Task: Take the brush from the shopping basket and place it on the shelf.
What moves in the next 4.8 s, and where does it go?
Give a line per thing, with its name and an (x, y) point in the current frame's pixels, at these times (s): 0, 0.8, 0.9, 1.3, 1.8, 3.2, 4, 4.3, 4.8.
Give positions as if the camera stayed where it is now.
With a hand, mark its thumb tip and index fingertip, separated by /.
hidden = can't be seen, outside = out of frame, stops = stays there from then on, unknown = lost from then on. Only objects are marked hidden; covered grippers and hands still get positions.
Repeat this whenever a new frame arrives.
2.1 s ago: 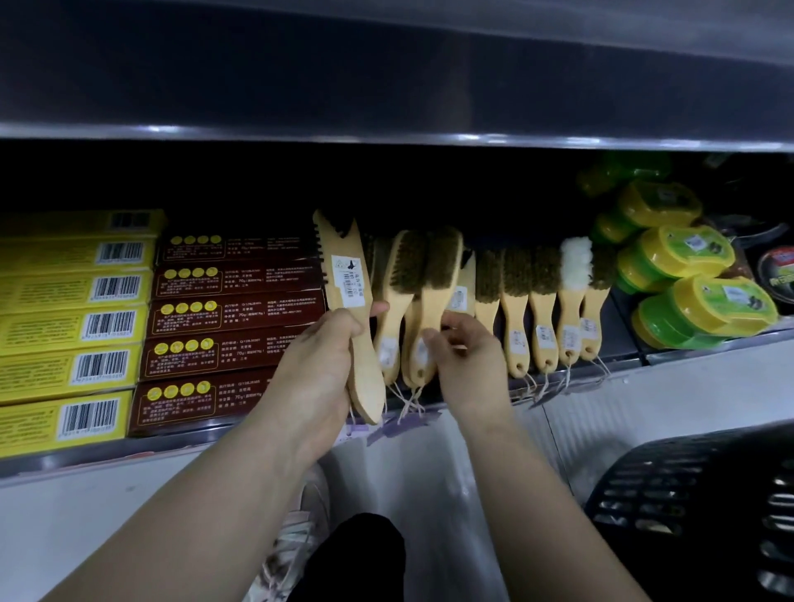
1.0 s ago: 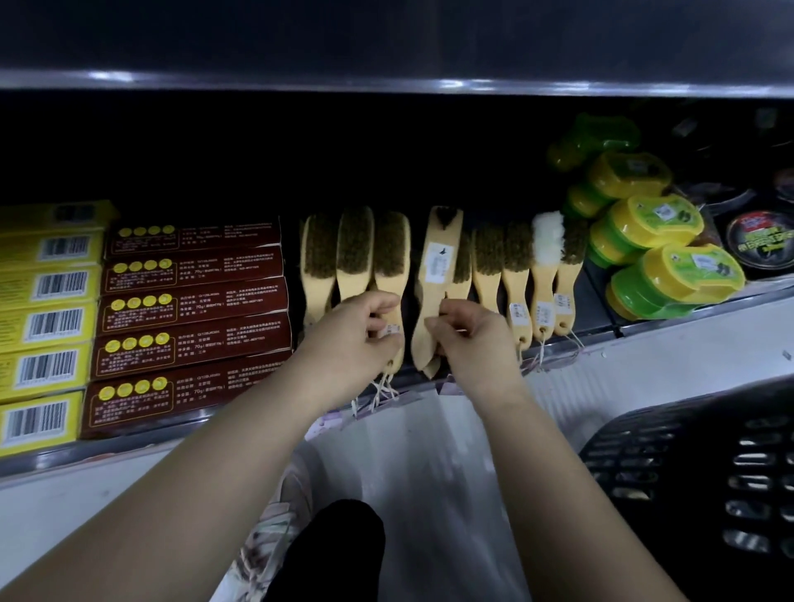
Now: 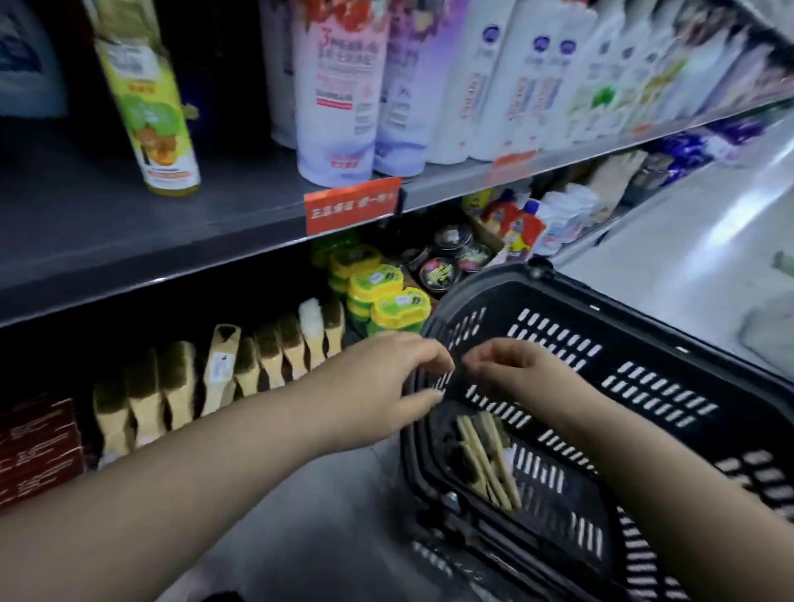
double-sided wooden brush, white and brown: (478, 457) (474, 467) (484, 443) (515, 379) (508, 367) (512, 373) (504, 356) (507, 343) (506, 336)
double-sided wooden brush, white and brown: (471, 478) (471, 478) (471, 478) (471, 478) (476, 526) (547, 391) (522, 369) (529, 357) (523, 351)
double-sided wooden brush, white and brown: (488, 462) (488, 462) (488, 462) (488, 462) (488, 462) hidden (478, 454) (525, 407) (552, 373)
left hand: (450, 385)/(462, 364) (496, 433)/(495, 425) (493, 423)/(488, 422) (518, 385)/(516, 400) (498, 369)/(508, 381) (534, 371)/(524, 399) (495, 399)/(503, 388) (518, 380)/(504, 378) (508, 353)/(514, 359)
right hand: (467, 371)/(462, 373) (486, 476)/(485, 475) (488, 464)/(490, 458) (497, 414)/(482, 393) (473, 533)/(477, 524) (525, 373)/(498, 389) (486, 466)/(492, 451) (512, 430)/(498, 418) (538, 359)/(526, 369)

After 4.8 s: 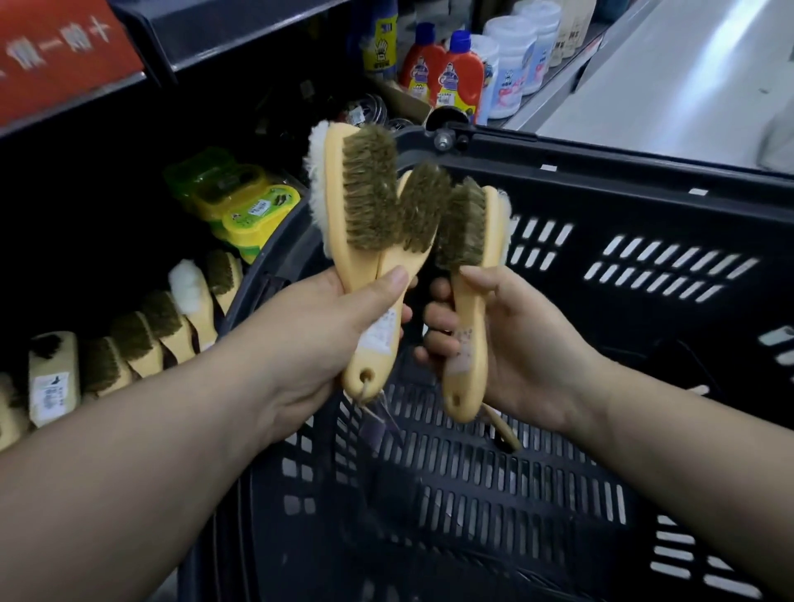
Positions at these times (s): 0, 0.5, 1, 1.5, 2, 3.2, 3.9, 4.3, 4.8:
double-sided wooden brush, white and brown: (357, 254) (374, 268) (377, 271) (373, 263) outside outside outside (3, 398) (30, 390)
double-sided wooden brush, white and brown: (397, 276) (412, 284) (414, 286) (415, 272) (21, 209) outside outside (40, 393) (64, 382)
double-sided wooden brush, white and brown: (471, 298) (454, 292) (452, 308) (455, 291) (126, 241) outside outside (141, 338) (130, 350)
double-sided wooden brush, white and brown: (499, 426) (499, 426) (480, 396) (468, 359) hidden outside outside stops
left hand: (407, 276)/(422, 282) (430, 294)/(447, 286) (448, 341)/(431, 315) (446, 334)/(437, 301) (170, 379)/(199, 315) outside outside/(6, 411) (33, 388)/(55, 383) (59, 378)/(76, 381)
right hand: (458, 273)/(442, 297) (453, 292)/(414, 285) (467, 389)/(467, 369) (459, 410)/(448, 396) (270, 297)/(167, 376) (98, 403)/(108, 382) outside/(13, 426) (154, 345)/(161, 332) (136, 365)/(145, 342)

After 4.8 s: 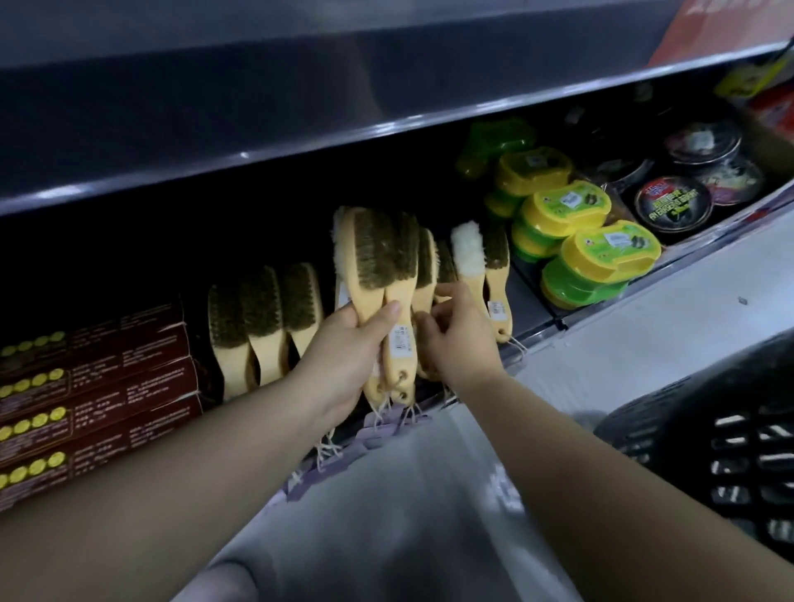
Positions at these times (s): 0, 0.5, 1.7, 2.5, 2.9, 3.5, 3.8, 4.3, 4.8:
wooden brush with pointed handle and black bristles: (344, 298) (344, 298) (344, 298) (344, 298) (344, 298) (344, 298) (355, 329) (355, 320) (362, 323)
double-sided wooden brush, white and brown: (367, 298) (387, 282) (412, 290) (475, 248) (499, 270) (494, 277) stops
double-sided wooden brush, white and brown: (401, 304) (423, 283) (466, 281) stops
double-sided wooden brush, white and brown: (426, 292) hidden (436, 323) (436, 323) (436, 323) (436, 323) (431, 297) (427, 284) (427, 284)
left hand: (396, 298)/(403, 306) (425, 280)/(429, 285) (424, 298)/(442, 284) (492, 269)/(482, 250) (484, 339)/(484, 298) (428, 286)/(444, 233) (378, 280)/(382, 232) (352, 244)/(352, 215) (365, 263)/(358, 226)
right hand: (421, 307)/(431, 288) (421, 268)/(416, 284) (466, 277)/(473, 268) (480, 235)/(464, 248) (502, 282)/(496, 265) (488, 281)/(507, 261) (440, 269)/(438, 251) (363, 337)/(369, 339) (386, 332)/(415, 309)

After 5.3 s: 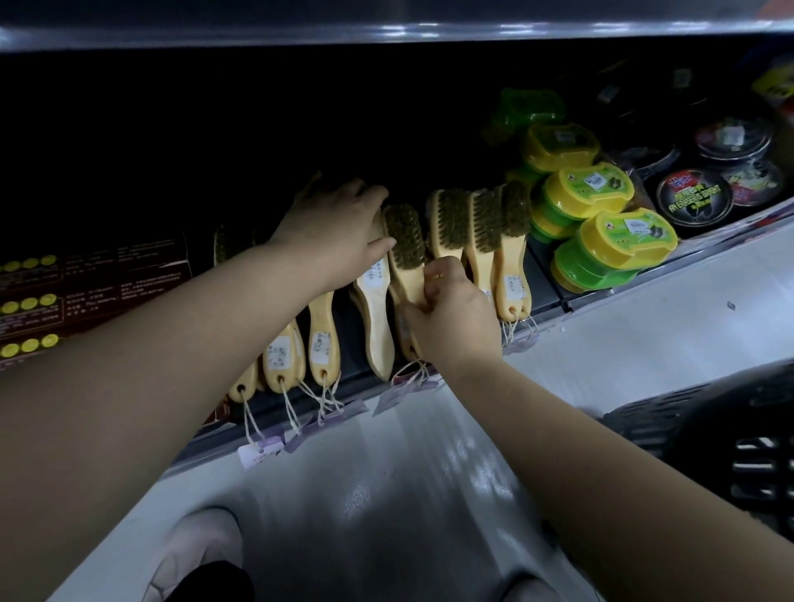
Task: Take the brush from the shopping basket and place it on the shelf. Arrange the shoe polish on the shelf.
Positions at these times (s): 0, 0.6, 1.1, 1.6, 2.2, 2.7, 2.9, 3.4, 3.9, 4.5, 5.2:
left hand: (392, 232)/(383, 179) (442, 255)/(448, 188) (436, 307)/(446, 261) (449, 348)/(460, 307) (442, 336)/(461, 292) (332, 367)/(355, 319) (245, 407)/(261, 336) (129, 449)/(57, 312) outside outside outside
right hand: (406, 298)/(425, 269) (440, 290)/(450, 288) (474, 261)/(484, 266) (475, 286)/(483, 294) (504, 265)/(527, 262) (497, 272)/(512, 273) (462, 254)/(493, 241) (154, 396)/(145, 331) (128, 405)/(150, 307) outside outside

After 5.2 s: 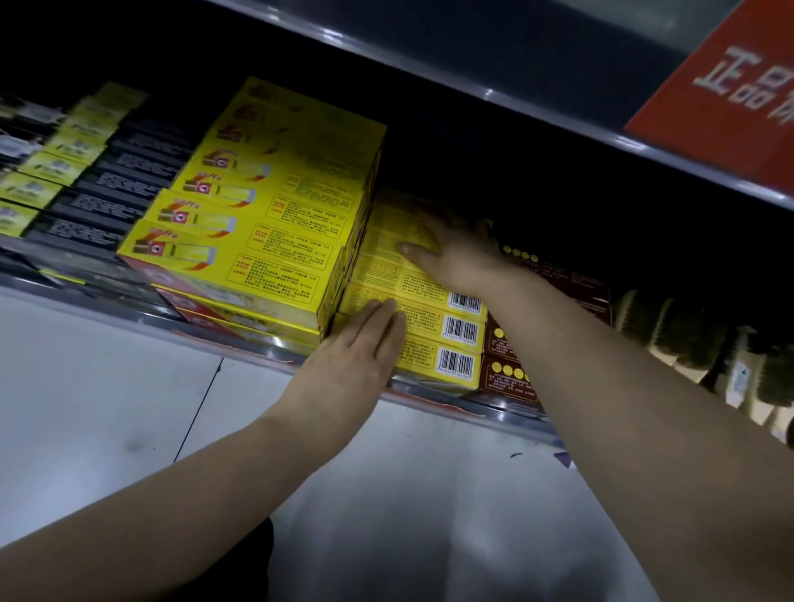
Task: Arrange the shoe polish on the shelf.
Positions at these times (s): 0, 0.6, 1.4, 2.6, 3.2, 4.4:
tall stack of yellow shoe polish boxes: (263, 205) (263, 205) (288, 208) (266, 199) stops
stack of black shoe polish boxes with yellow ends: (93, 174) (93, 174) (93, 174) (93, 174) (115, 196) (45, 171)
left hand: (361, 362)/(384, 329) (149, 207)/(133, 127) (187, 226)/(196, 147) (50, 167)/(48, 93) (78, 122)/(73, 66) (2, 105)/outside
right hand: (398, 244)/(417, 207) (292, 311)/(368, 254) (295, 284)/(352, 229) (211, 235)/(226, 157) (74, 191)/(107, 148) (142, 170)/(140, 145)

